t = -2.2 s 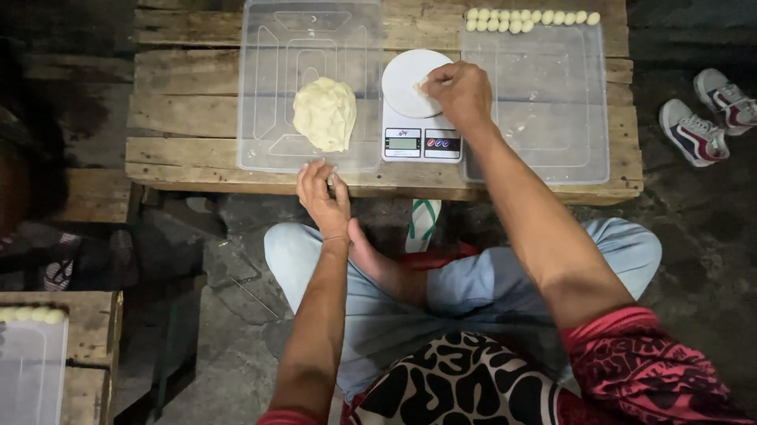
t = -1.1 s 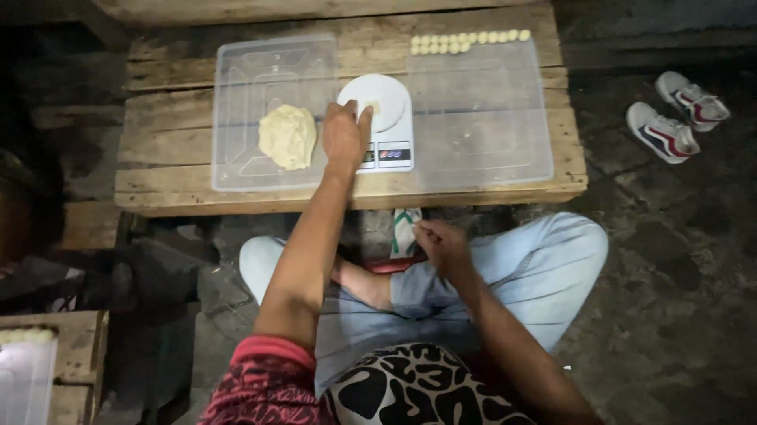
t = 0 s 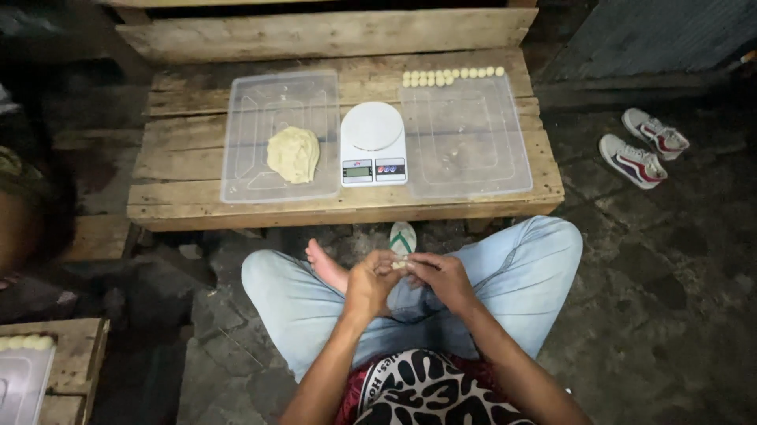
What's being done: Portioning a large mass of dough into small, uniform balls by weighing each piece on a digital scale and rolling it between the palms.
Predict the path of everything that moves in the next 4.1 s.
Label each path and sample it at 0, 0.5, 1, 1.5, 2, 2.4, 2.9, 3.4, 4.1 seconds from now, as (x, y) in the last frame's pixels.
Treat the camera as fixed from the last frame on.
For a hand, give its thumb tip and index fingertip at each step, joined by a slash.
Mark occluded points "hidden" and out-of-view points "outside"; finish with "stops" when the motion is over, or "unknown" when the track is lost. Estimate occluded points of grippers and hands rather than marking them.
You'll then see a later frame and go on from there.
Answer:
left hand: (412, 273)/(404, 257) (408, 279)/(408, 257) (400, 268)/(399, 254) (410, 272)/(404, 257) (381, 248)/(402, 238) (388, 260)/(406, 247) (337, 238)/(365, 197) (340, 259)/(367, 221) (315, 253)/(374, 220)
right hand: (413, 265)/(410, 257) (410, 267)/(414, 258) (417, 263)/(421, 254) (414, 265)/(419, 253) (390, 283)/(395, 272) (386, 272)/(384, 245) (351, 328)/(337, 285) (361, 311)/(345, 256) (358, 319)/(340, 270)

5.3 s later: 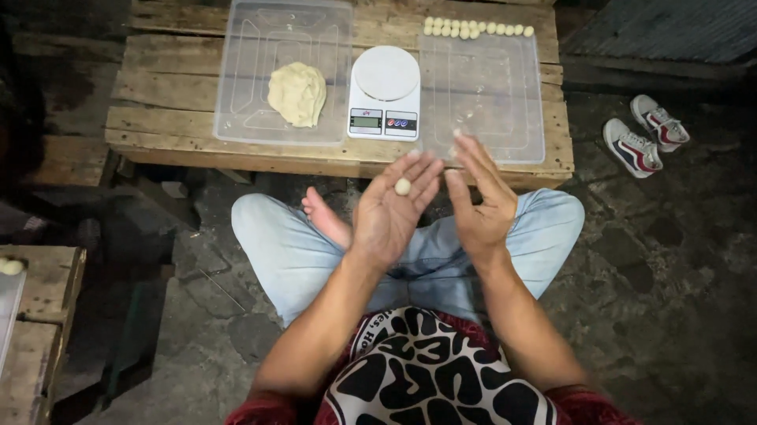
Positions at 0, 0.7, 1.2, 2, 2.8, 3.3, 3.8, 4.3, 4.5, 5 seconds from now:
small dough piece rolled into a ball: (402, 187) (410, 154) (433, 136) (470, 57) stops
left hand: (392, 170)/(415, 151) (402, 161)/(398, 147) (407, 155)/(387, 158) (401, 223)/(401, 211) (395, 211)/(394, 212) (302, 128)/(275, 114) (294, 130)/(275, 121) (288, 129)/(280, 120) (288, 134)/(283, 125) (285, 147)/(282, 137)
right hand: (443, 175)/(452, 156) (408, 161)/(414, 147) (428, 134)/(431, 120) (482, 55)/(488, 41) (470, 103)/(485, 85) (454, 122)/(463, 106) (449, 124)/(455, 110) stops

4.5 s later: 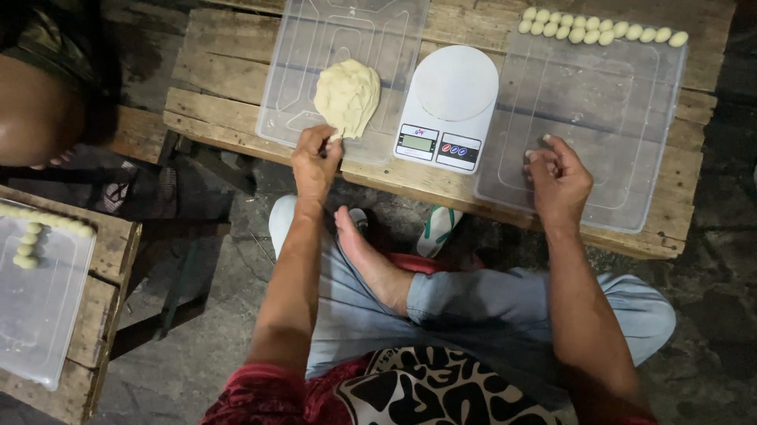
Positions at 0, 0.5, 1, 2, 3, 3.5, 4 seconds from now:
small dough piece rolled into a ball: hidden (335, 140) (337, 141) (461, 82) stops
tiny pinch of dough: hidden hidden hidden hidden (339, 138) (358, 118) hidden
left hand: (341, 142)/(336, 132) (338, 151)/(336, 140) (341, 145)/(340, 133) (441, 98)/(438, 81) (344, 139)/(338, 135) (361, 118)/(355, 112) (460, 80)/(462, 73)

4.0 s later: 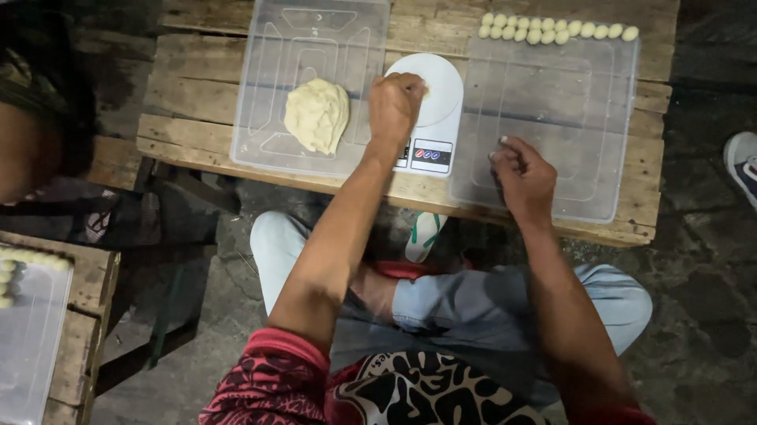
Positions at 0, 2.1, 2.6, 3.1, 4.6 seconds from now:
small dough piece rolled into a ball: (425, 89) (431, 83) (421, 150) (404, 257) hidden
left hand: (420, 90)/(421, 83) (236, 381)/(251, 358) (365, 238)/(360, 228) (397, 266)/(399, 256) (300, 292)/(413, 273)
right hand: (496, 159)/(502, 142) (425, 98)/(433, 74) (422, 156)/(426, 160) (410, 273)/(417, 257) outside/(304, 379)

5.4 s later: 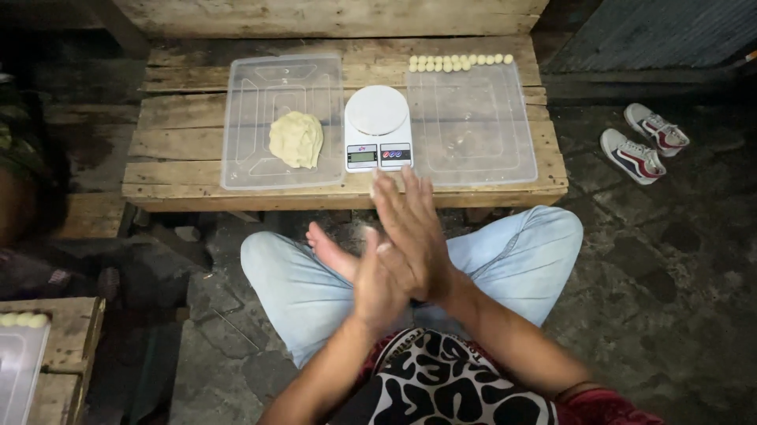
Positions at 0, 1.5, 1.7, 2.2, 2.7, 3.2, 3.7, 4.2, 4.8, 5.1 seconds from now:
small dough piece rolled into a ball: hidden hidden hidden hidden hidden (387, 210) (390, 190) (442, 143) (474, 68) (473, 72)
left hand: (348, 235)/(386, 203) (382, 225)/(373, 212) (335, 221)/(372, 181) (333, 210)/(389, 182) (335, 225)/(401, 195) (387, 201)/(397, 179) (397, 204)/(388, 169) (405, 220)/(397, 203) (419, 253)/(419, 235) (419, 250)/(419, 235)
right hand: (373, 253)/(367, 200) (371, 263)/(365, 211) (362, 287)/(348, 222) (368, 254)/(360, 202) (372, 250)/(362, 204) (426, 195)/(441, 199) (386, 207)/(387, 181) (445, 145)/(445, 138) (491, 73)/(491, 63) (484, 76)/(485, 66)

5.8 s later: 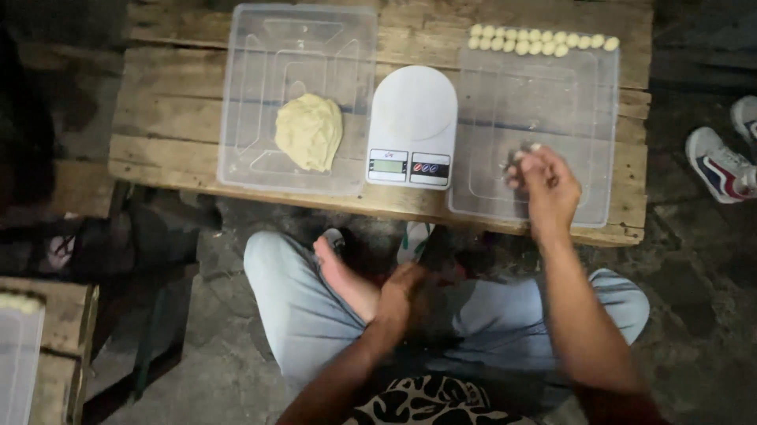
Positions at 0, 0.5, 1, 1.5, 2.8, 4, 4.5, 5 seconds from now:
small irregular dough piece: hidden hidden hidden (317, 141) (397, 120) stops
tiny pinch of dough: hidden hidden hidden hidden hidden (325, 156) (378, 146) (411, 110)
left hand: (433, 279)/(431, 282) (306, 183)/(284, 179) (349, 178)/(270, 151) (349, 182)/(275, 154) (344, 175)/(276, 153) (343, 177)/(280, 148) (346, 172)/(278, 148) (347, 171)/(279, 146)
right hand: (527, 155)/(535, 147) (482, 181)/(482, 180) (317, 146)/(325, 122) (311, 141)/(318, 125) (406, 125)/(407, 116) (319, 160)/(323, 153) (386, 157)/(383, 147) (418, 112)/(418, 107)

